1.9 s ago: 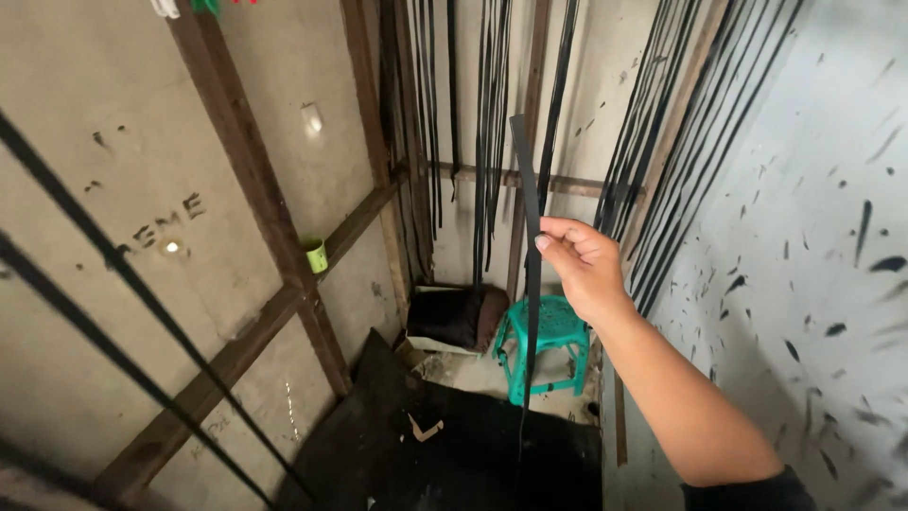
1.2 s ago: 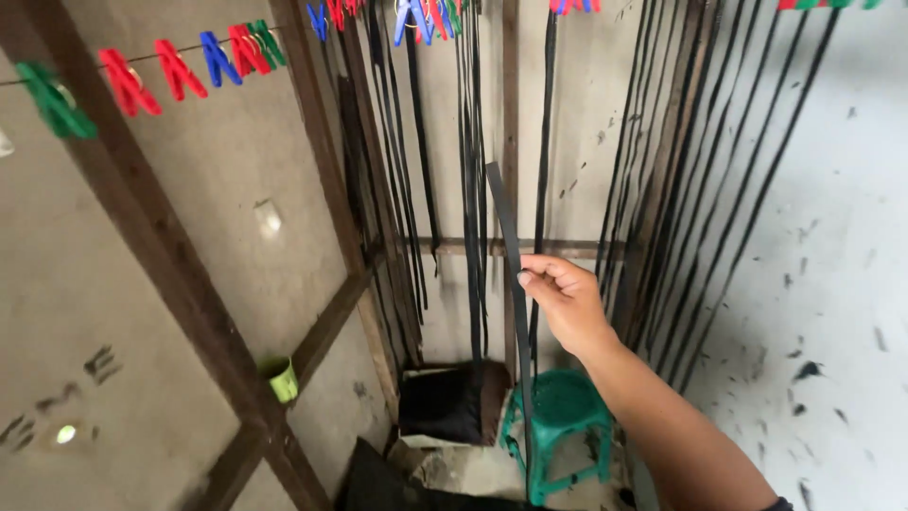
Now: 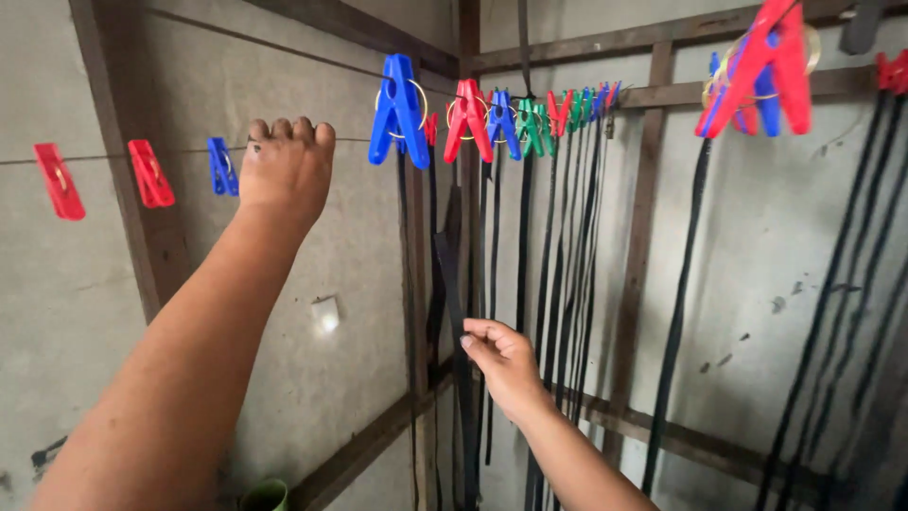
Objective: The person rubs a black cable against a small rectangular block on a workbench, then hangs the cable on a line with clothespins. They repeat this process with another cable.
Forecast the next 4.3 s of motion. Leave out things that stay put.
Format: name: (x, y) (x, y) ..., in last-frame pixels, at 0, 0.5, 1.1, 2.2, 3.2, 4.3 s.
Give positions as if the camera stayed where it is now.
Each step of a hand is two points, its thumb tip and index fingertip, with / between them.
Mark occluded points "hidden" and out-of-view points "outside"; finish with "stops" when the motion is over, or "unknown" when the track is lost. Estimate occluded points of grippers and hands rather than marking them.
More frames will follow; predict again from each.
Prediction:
long flat black strap: (463, 362) (425, 320) (385, 298) (367, 291) (361, 289) (375, 295)
left hand: (318, 171)/(312, 150) (361, 135)/(325, 125) (357, 123)/(331, 128) (359, 134)/(330, 132) (362, 139)/(329, 148) (387, 148)/(360, 148)
right hand: (464, 342)/(461, 324) (431, 309)/(429, 296) (389, 277)/(386, 265) (368, 266)/(366, 253) (368, 268)/(363, 254) (379, 283)/(376, 269)

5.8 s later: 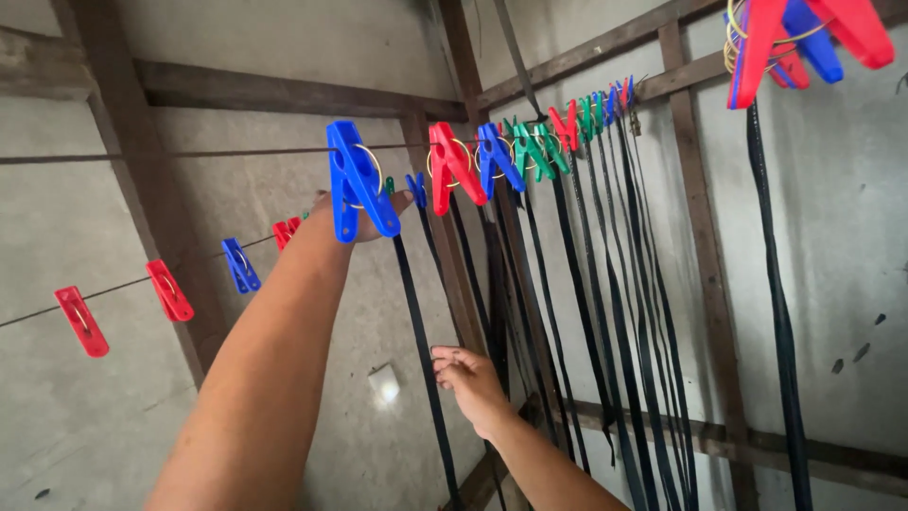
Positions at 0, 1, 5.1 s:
left hand: (409, 193)/(369, 178) (367, 208)/(340, 202) unknown
right hand: (445, 363)/(433, 350) (457, 397)/(447, 371) unknown

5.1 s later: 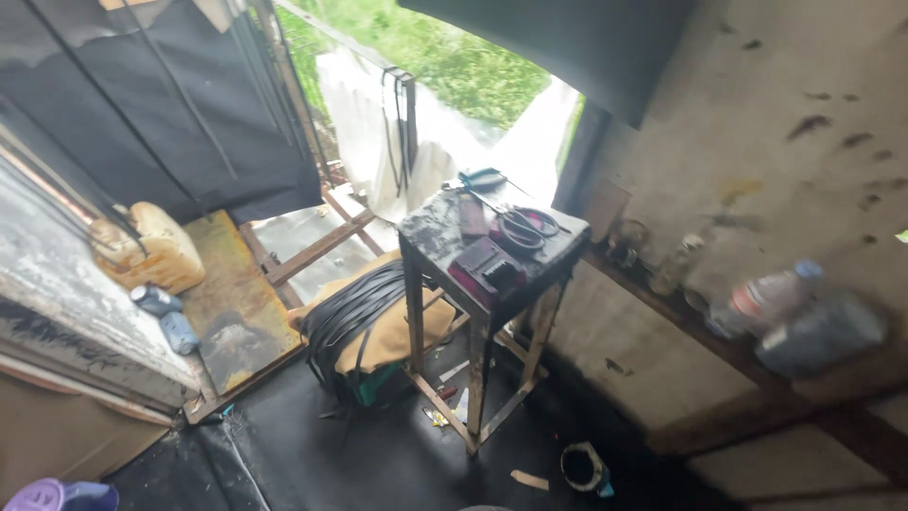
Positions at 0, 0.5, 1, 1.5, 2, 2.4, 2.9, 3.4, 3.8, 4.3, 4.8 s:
long flat black strap: hidden hidden hidden hidden hidden hidden (353, 321) (372, 300) (377, 300) (363, 289) (363, 295)

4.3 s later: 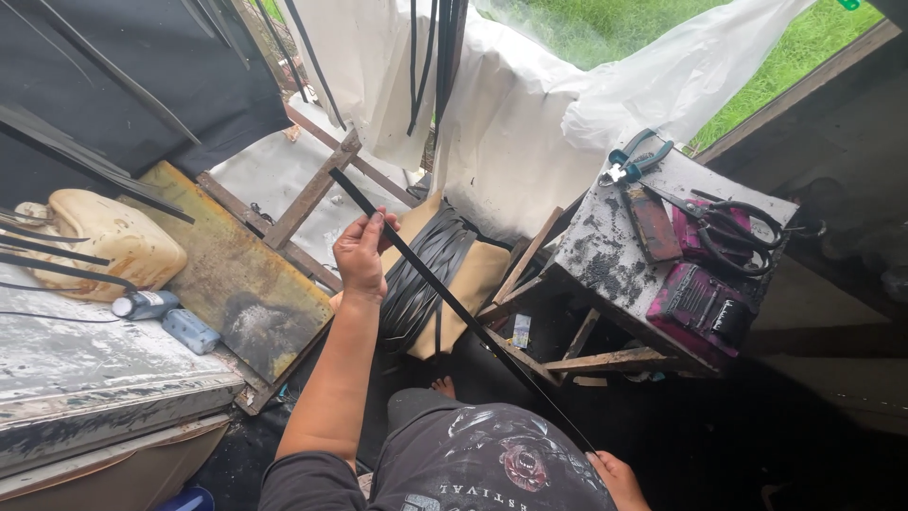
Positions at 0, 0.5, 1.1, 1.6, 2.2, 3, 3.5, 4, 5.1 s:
long flat black strap: (468, 319) (475, 332) (480, 344) (423, 339) (513, 368) (598, 359) (605, 360) (630, 351) (685, 345)
left hand: (379, 215)/(384, 210) (336, 210)/(356, 212) (333, 215)/(338, 226) (163, 205)/(181, 209) (482, 327)/(497, 304) (577, 370)/(585, 357) (589, 352)/(591, 370) (610, 354)/(607, 351) (641, 339)/(655, 331)
right hand: (588, 454)/(580, 464) (607, 458)/(607, 453) (611, 458)/(611, 450) (668, 474)/(673, 457) (545, 386)/(553, 377) (624, 375)/(647, 337) (625, 371)/(641, 336) (643, 369)/(658, 340) (783, 392)/(777, 382)

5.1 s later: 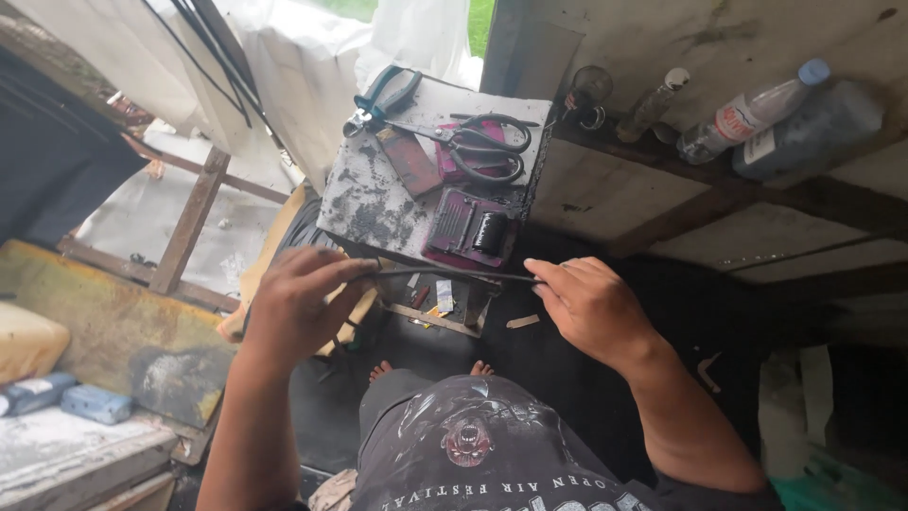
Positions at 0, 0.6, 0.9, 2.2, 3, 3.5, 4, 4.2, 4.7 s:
long flat black strap: (426, 270) (464, 213) (476, 212) (375, 184) (409, 207) (450, 219) (489, 229) (502, 232) (516, 239)
left hand: (371, 278)/(376, 266) (430, 231)/(438, 227) (429, 222)/(440, 219) (316, 153)/(323, 178) (362, 193)/(363, 198) (408, 209)/(407, 210) (448, 222)/(453, 222) (462, 228)/(468, 228) (488, 233)/(488, 230)
right hand: (540, 285)/(532, 277) (502, 229)/(511, 223) (496, 227)/(510, 227) (487, 222)/(478, 221) (519, 238)/(510, 235) (562, 250)/(553, 248) (610, 264)/(598, 260) (628, 270)/(615, 266) (629, 268)/(620, 256)

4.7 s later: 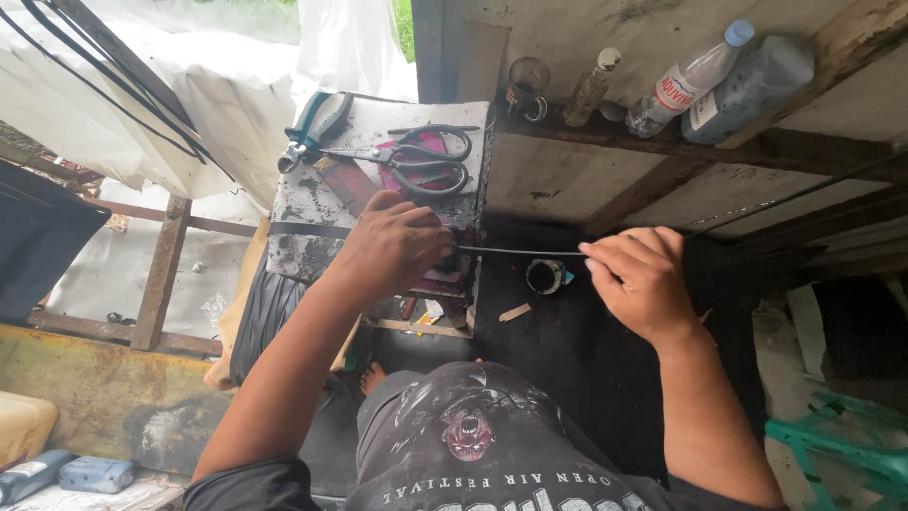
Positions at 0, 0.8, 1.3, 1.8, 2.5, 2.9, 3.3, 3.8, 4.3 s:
long flat black strap: (475, 250) (384, 239) (388, 242) (438, 246) (479, 258) (479, 264) (375, 239) (363, 238) (392, 242)
left hand: (447, 249)/(446, 246) (340, 236)/(345, 233) (354, 236)/(350, 240) (402, 243)/(402, 245) (452, 254)/(452, 247) (459, 259)/(462, 249) (336, 245)/(337, 231) (322, 231)/(323, 229) (354, 236)/(355, 239)
right hand: (592, 260)/(582, 251) (482, 247)/(463, 243) (488, 251)/(468, 249) (541, 258)/(520, 254) (582, 266)/(567, 261) (521, 267)/(505, 259) (494, 251)/(477, 247) (476, 253)/(456, 249) (510, 256)/(489, 253)

